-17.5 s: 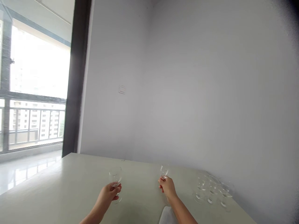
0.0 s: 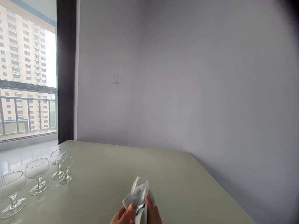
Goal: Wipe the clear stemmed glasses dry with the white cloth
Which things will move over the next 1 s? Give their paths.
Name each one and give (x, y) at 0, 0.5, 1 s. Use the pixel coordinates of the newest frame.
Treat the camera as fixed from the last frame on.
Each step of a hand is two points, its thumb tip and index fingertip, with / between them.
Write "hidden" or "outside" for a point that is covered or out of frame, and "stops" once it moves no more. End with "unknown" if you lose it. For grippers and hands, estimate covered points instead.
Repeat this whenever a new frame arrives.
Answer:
white cloth: (139, 207) (136, 211) (133, 215)
small tulip-shaped stemmed glass: (139, 194) (135, 191) (131, 188)

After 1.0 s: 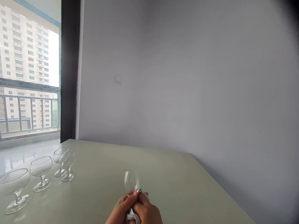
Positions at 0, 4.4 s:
white cloth: (134, 213) (120, 205)
small tulip-shaped stemmed glass: (132, 187) (170, 158)
left hand: (138, 190)/(144, 194) (73, 165)/(69, 165)
right hand: (136, 219)/(125, 207) (124, 206)/(118, 196)

